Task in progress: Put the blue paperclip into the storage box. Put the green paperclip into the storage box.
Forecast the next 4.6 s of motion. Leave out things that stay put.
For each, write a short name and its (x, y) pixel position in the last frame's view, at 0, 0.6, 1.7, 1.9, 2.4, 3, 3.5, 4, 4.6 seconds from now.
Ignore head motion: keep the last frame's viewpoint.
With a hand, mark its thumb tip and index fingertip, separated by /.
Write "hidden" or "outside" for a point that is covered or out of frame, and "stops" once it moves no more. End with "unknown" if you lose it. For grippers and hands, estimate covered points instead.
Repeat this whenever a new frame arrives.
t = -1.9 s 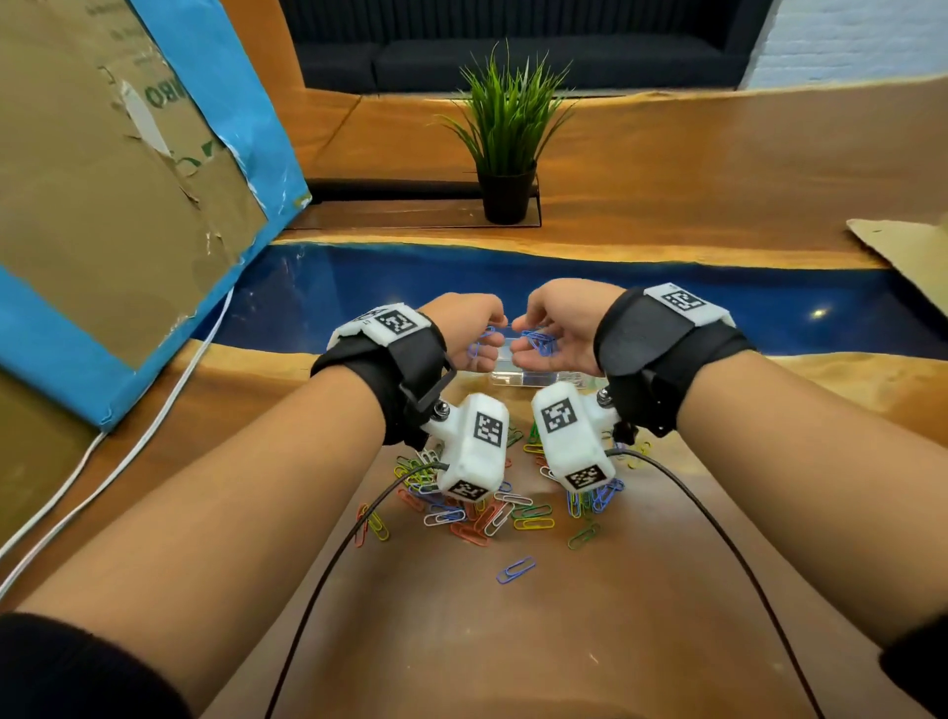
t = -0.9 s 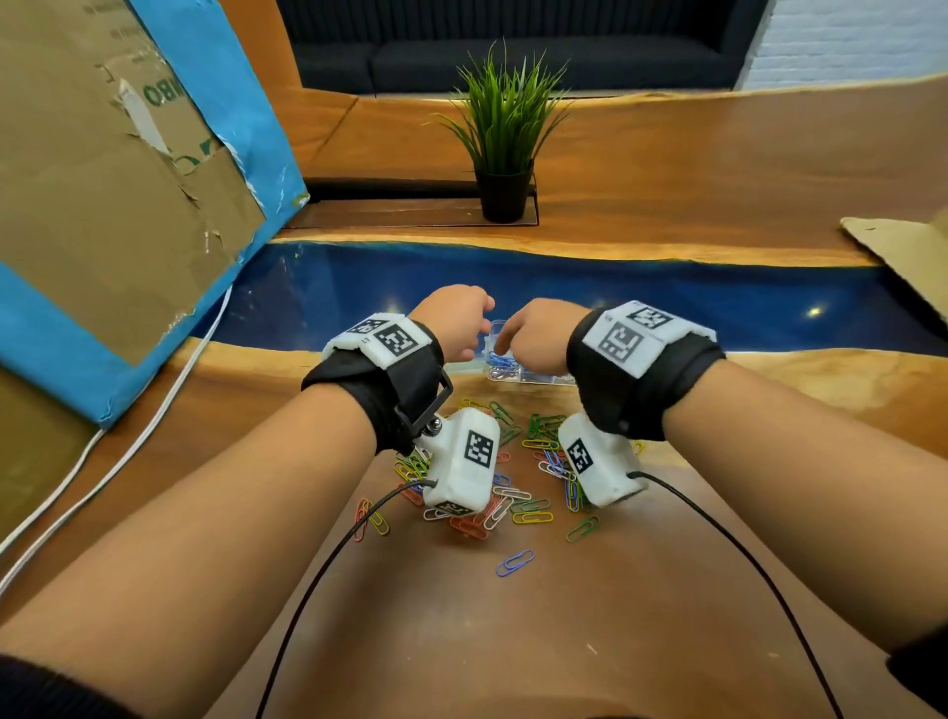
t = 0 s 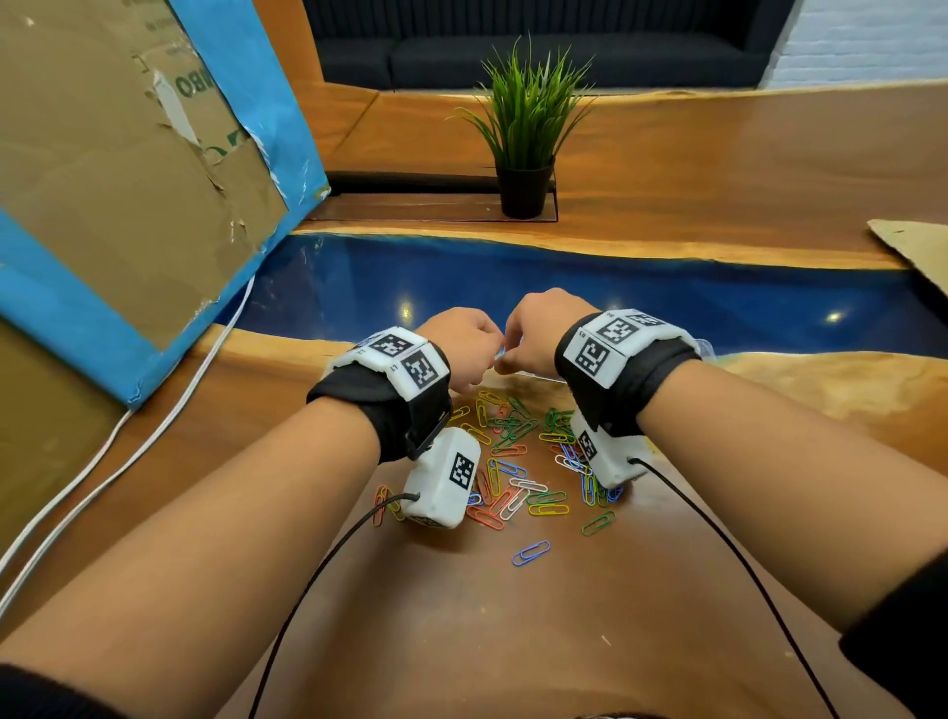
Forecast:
bunch of green paperclips: (557, 421) (557, 421) hidden hidden (554, 425) (562, 380) hidden hidden hidden
left hand: (492, 339)/(513, 349) (476, 364)/(486, 369) (517, 391)/(533, 386) (510, 395)/(521, 390) (517, 415)/(512, 412) (508, 389)/(507, 399) (521, 435)/(508, 420) (528, 411)/(511, 407) (517, 411)/(502, 397)
right hand: (495, 360)/(507, 356) (510, 331)/(515, 329) (548, 419)/(532, 409) (545, 414)/(539, 417) (552, 430)/(562, 425) (561, 379)/(544, 381) (528, 421)/(533, 415) (539, 433)/(552, 426) (535, 410)/(541, 407)

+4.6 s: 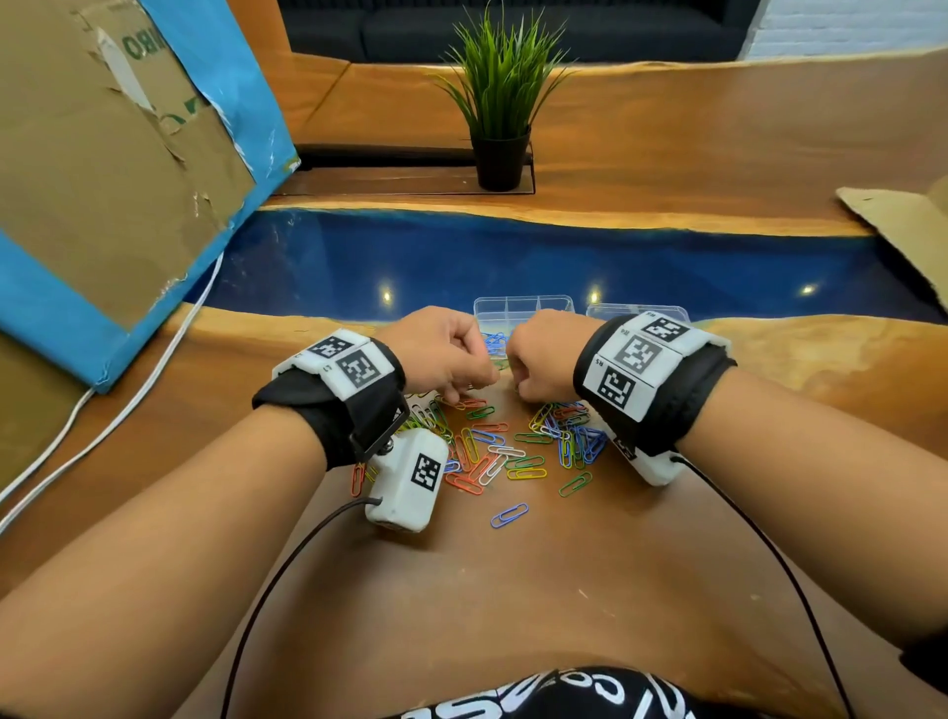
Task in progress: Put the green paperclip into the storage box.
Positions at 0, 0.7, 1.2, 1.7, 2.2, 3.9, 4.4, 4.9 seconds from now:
bunch of green paperclips: hidden (572, 311) (565, 357) (560, 398) (611, 325) hidden hidden hidden
left hand: (495, 379)/(479, 365) (495, 347)/(461, 350) (498, 405)/(486, 401) (484, 406)/(478, 399) (491, 420)/(470, 404) (520, 304)/(501, 322) (553, 282)/(551, 294) (573, 275)/(553, 278)
right hand: (513, 379)/(520, 376) (561, 302)/(560, 289) (550, 398)/(557, 393) (548, 381)/(569, 394) (611, 319)/(607, 319) (568, 293)/(567, 302) (556, 273)/(553, 277) (568, 255)/(565, 255)

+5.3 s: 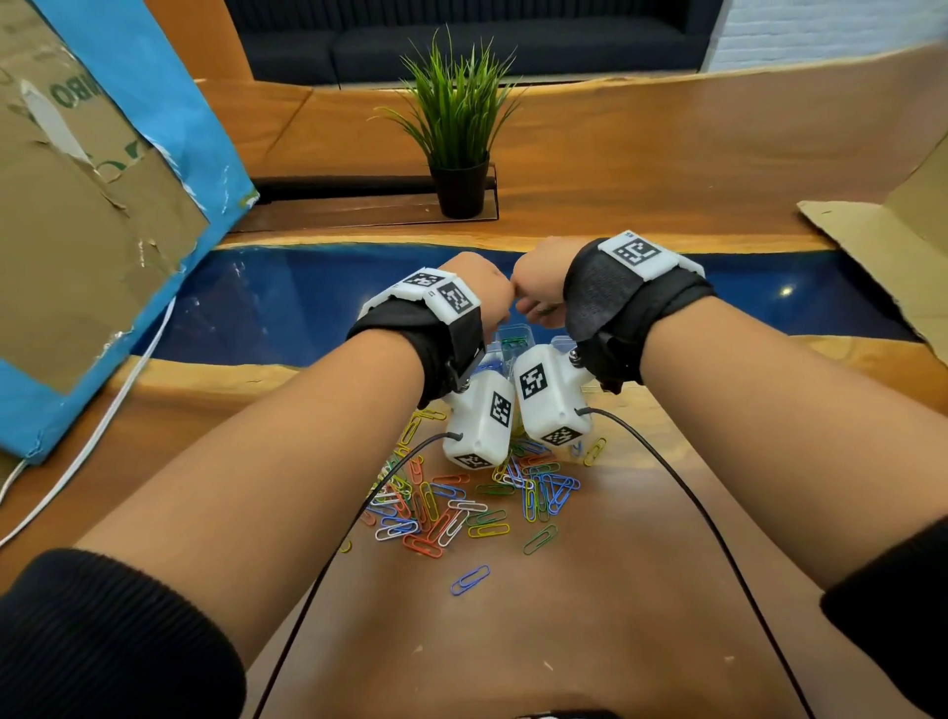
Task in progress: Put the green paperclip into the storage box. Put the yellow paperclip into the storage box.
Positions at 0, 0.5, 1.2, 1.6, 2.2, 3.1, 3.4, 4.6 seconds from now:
bunch of yellow paperclips: hidden hidden (388, 440) (388, 440) (377, 451) (351, 440) (343, 437) hidden
left hand: (506, 291)/(513, 298) (456, 323)/(467, 309) (437, 383)/(432, 364) (393, 423)/(396, 411) (383, 436)/(378, 436) (350, 386)/(371, 404) (350, 441)/(362, 421) (345, 440)/(341, 435)
right hand: (516, 280)/(508, 276) (490, 279)/(488, 272) (518, 340)/(502, 348) (438, 412)/(426, 417) (430, 440)/(444, 428) (391, 424)/(398, 425) (388, 432)/(401, 423) (409, 445)/(438, 447)

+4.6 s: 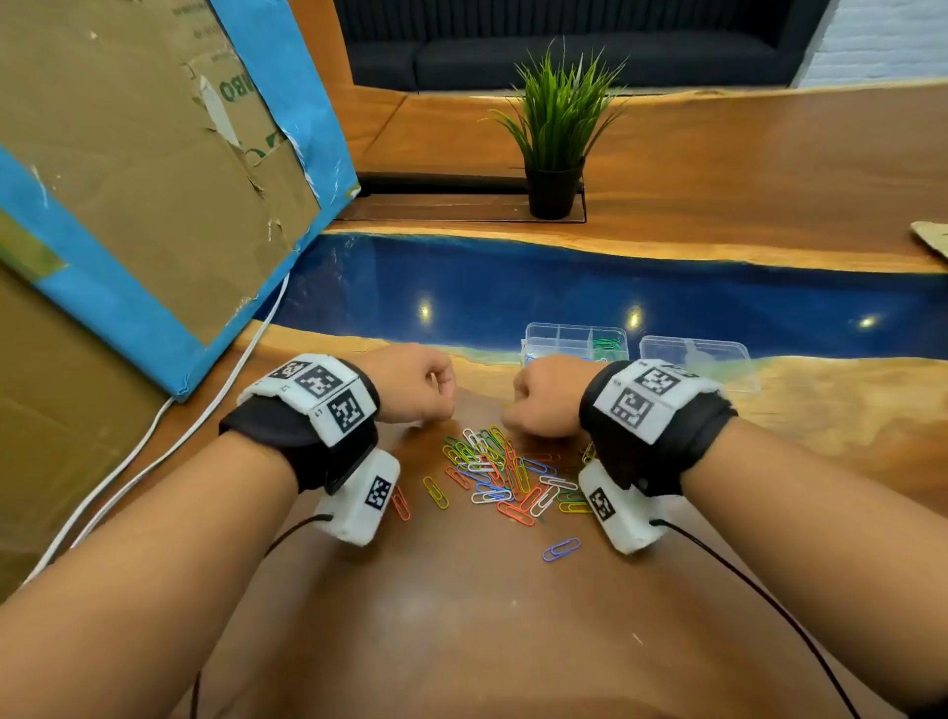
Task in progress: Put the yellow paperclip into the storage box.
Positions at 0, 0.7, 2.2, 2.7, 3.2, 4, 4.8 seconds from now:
bunch of yellow paperclips: hidden hidden (531, 324) (541, 352) stops
left hand: (450, 409)/(448, 403) (390, 477)/(385, 467) (545, 282)/(559, 299) (538, 306)/(545, 313) (516, 344)/(532, 351) (529, 365)/(527, 339) (522, 467)/(538, 445)
right hand: (506, 420)/(535, 424) (476, 411)/(487, 411) (548, 282)/(548, 294) (552, 313)/(547, 314) (532, 356)/(548, 346) (559, 318)/(553, 327) (585, 437)/(585, 444)

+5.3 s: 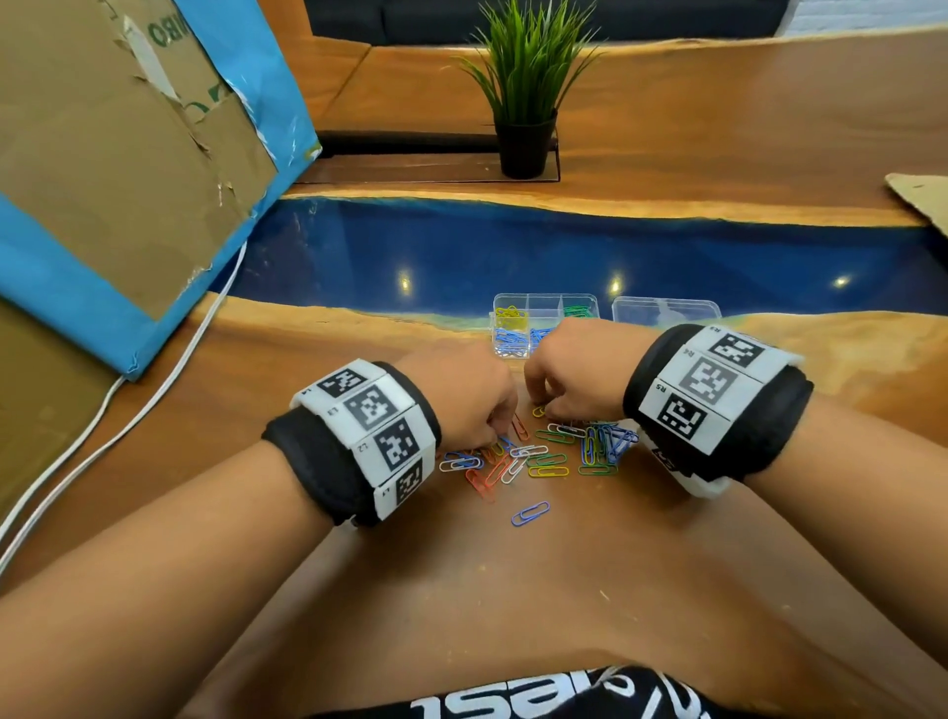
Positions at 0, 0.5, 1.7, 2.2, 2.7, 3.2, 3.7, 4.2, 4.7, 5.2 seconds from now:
bunch of yellow paperclips: hidden hidden hidden (456, 380) (441, 380) (427, 381) (414, 381) (450, 331) (492, 287) (509, 314)
bunch of yellow paperclips: (539, 411) (545, 379) (567, 406) hidden hidden hidden hidden (562, 309) (521, 293) (512, 314)
left hand: (502, 426)/(508, 426) (490, 414)/(503, 412) (479, 399)/(475, 403) (475, 358)/(482, 366) (416, 418)/(425, 405) (438, 416)/(441, 406) (431, 412)/(418, 405) (466, 316)/(490, 307) (525, 225)/(527, 242) (509, 234)/(514, 256)
right hand: (535, 403)/(528, 401) (558, 377)/(530, 382) (561, 411)/(564, 419) (584, 406)/(610, 408) (571, 432)/(591, 432) (591, 431)/(593, 421) (578, 383)/(593, 393) (543, 294)/(519, 285) (517, 250)/(518, 262) (527, 260)/(523, 268)

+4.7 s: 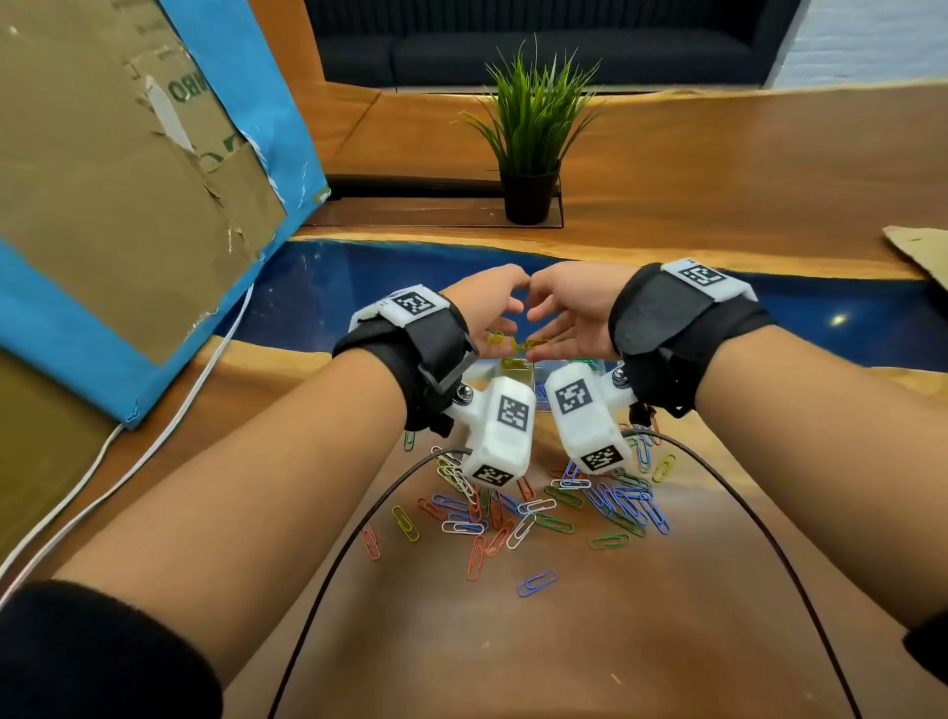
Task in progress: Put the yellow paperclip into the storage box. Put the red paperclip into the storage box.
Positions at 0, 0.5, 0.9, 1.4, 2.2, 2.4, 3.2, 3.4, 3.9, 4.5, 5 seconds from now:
bunch of yellow paperclips: (496, 340) (514, 367) stops
bunch of yellow paperclips: (526, 347) (517, 367) stops
bunch of red paperclips: hidden hidden (521, 484) (507, 488) (484, 495) (490, 487) (516, 451) (528, 456) (509, 499) (487, 544) (580, 364)
red paperclip: (496, 467) (496, 467) (496, 467) hidden hidden hidden (474, 445) (473, 437) hidden hidden hidden
left hand: (531, 280)/(532, 294) (514, 288)/(518, 308) (502, 402)/(496, 411) (510, 443)/(494, 438) (472, 480)/(474, 476) (472, 513)/(488, 491) (476, 459)/(462, 454) (480, 449)/(458, 445) (444, 421)/(434, 430) (467, 544)/(469, 537) (483, 556)/(489, 539)
right hand: (522, 304)/(523, 315) (532, 314)/(527, 320) (554, 435)/(552, 444) (504, 472)/(525, 466) (483, 503)/(499, 488) (473, 504)/(483, 475) (519, 451)/(502, 450) (490, 431)/(498, 440) (483, 425)/(492, 460) (485, 537)/(498, 524) (558, 361)/(561, 351)

